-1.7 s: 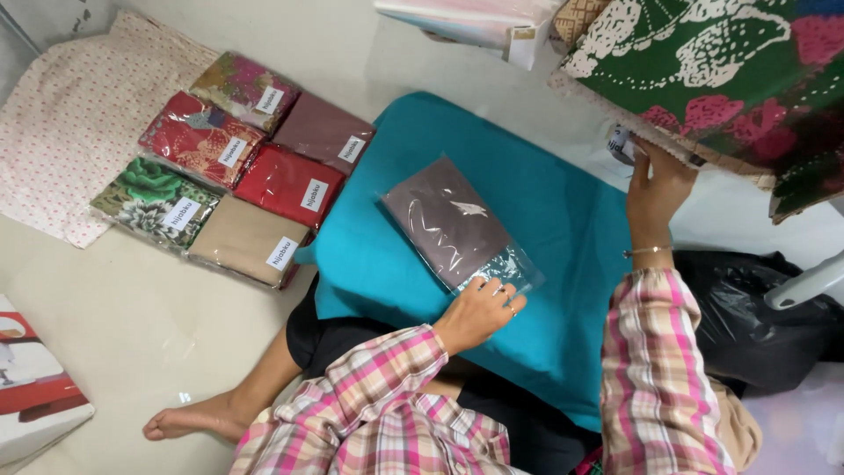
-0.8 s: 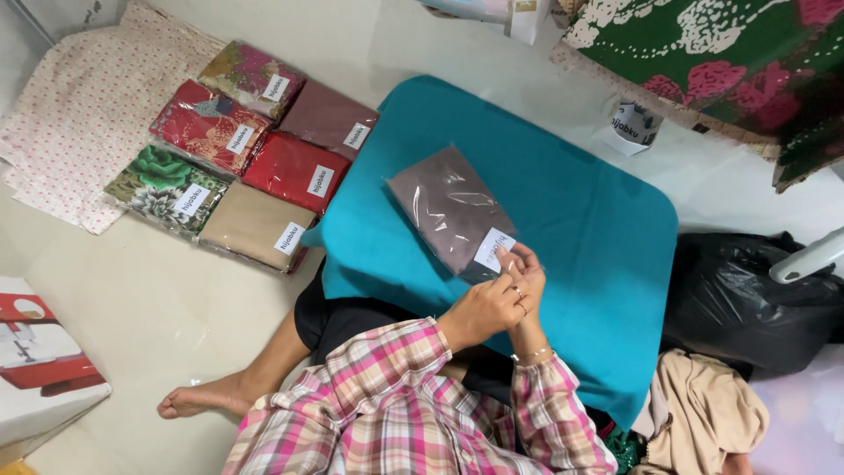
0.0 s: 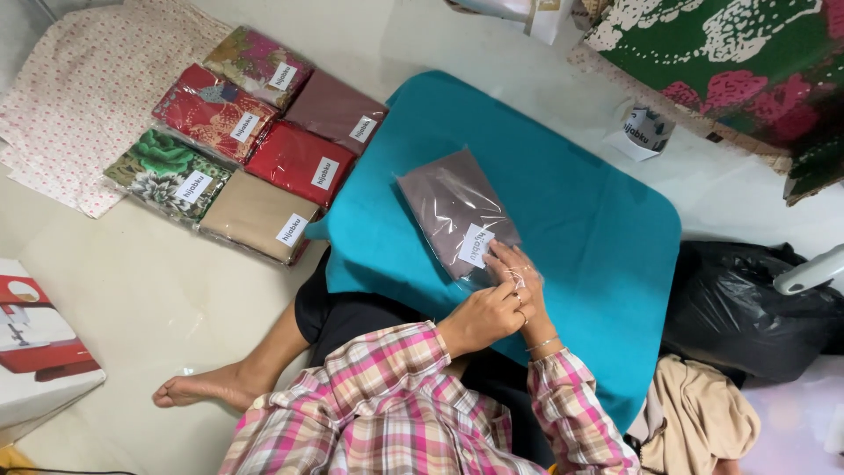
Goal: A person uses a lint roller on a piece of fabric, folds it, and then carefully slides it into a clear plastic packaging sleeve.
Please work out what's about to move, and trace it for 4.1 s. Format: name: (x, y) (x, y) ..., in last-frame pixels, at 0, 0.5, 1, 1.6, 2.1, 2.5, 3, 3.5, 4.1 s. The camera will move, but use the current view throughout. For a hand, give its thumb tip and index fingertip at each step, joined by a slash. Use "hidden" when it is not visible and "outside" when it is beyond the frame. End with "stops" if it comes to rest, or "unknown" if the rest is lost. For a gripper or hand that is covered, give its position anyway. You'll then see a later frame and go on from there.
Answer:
white hijabku label card: (476, 245) (466, 240) (464, 232) (463, 221) (453, 227) (472, 213) (465, 207) (460, 195) (457, 186)
right hand: (487, 270)/(479, 257) (487, 269)/(476, 254) (492, 259)/(469, 241) (466, 264)/(469, 237) (465, 266)/(461, 239) (468, 251)/(477, 228) (456, 251)/(466, 228) (457, 237)/(460, 219) (457, 233)/(451, 204)

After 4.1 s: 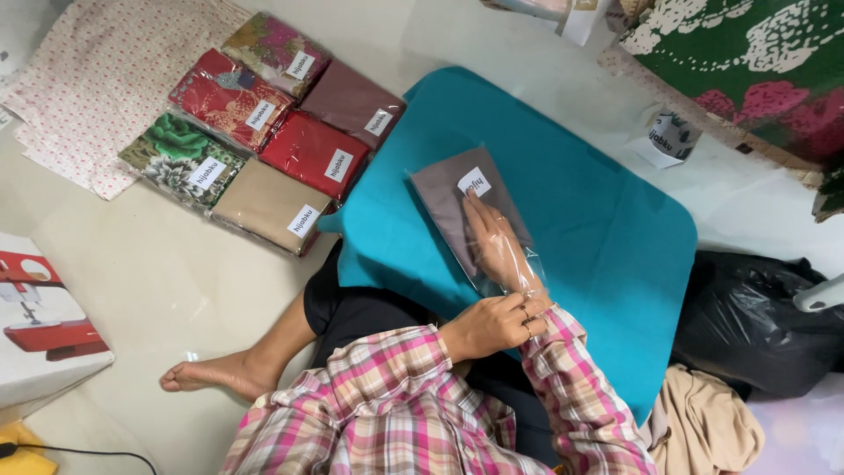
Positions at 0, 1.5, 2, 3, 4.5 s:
mauve folded fabric in clear plastic sleeve: (472, 215) (468, 212) (468, 215) (587, 258) (535, 249)
white hijabku label card: (473, 185) (463, 169) (464, 173) (532, 287) hidden
left hand: (539, 317)/(528, 328) (476, 231)/(469, 199) (483, 244)/(480, 205) (600, 247)/(612, 203) (483, 267)/(479, 274)
right hand: (471, 232)/(466, 203) (455, 218)/(448, 185) (478, 253)/(479, 218) (635, 294)/(693, 255) (556, 305)/(546, 305)

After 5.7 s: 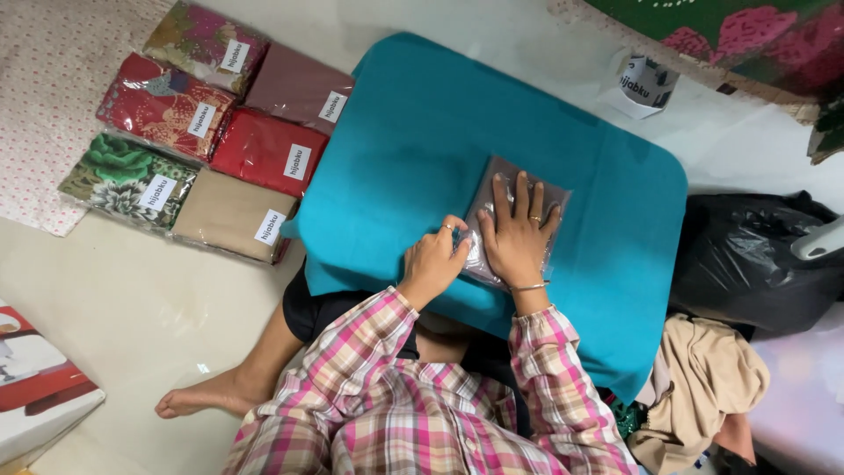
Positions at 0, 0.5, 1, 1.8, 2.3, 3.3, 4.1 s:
mauve folded fabric in clear plastic sleeve: (516, 224) (518, 224) (514, 226) (514, 228) (512, 227) (537, 229) (417, 247)
left hand: (467, 243)/(462, 230) (467, 243)/(464, 231) (464, 242)/(459, 225) (508, 238)/(512, 204) (508, 236)/(514, 205) (496, 216)/(495, 197) (393, 217)/(386, 208)
right hand: (482, 212)/(496, 178) (481, 211)/(494, 180) (480, 210)/(493, 180) (517, 209)/(536, 178) (527, 211)/(543, 181) (560, 256)/(574, 246) (525, 214)/(516, 207)

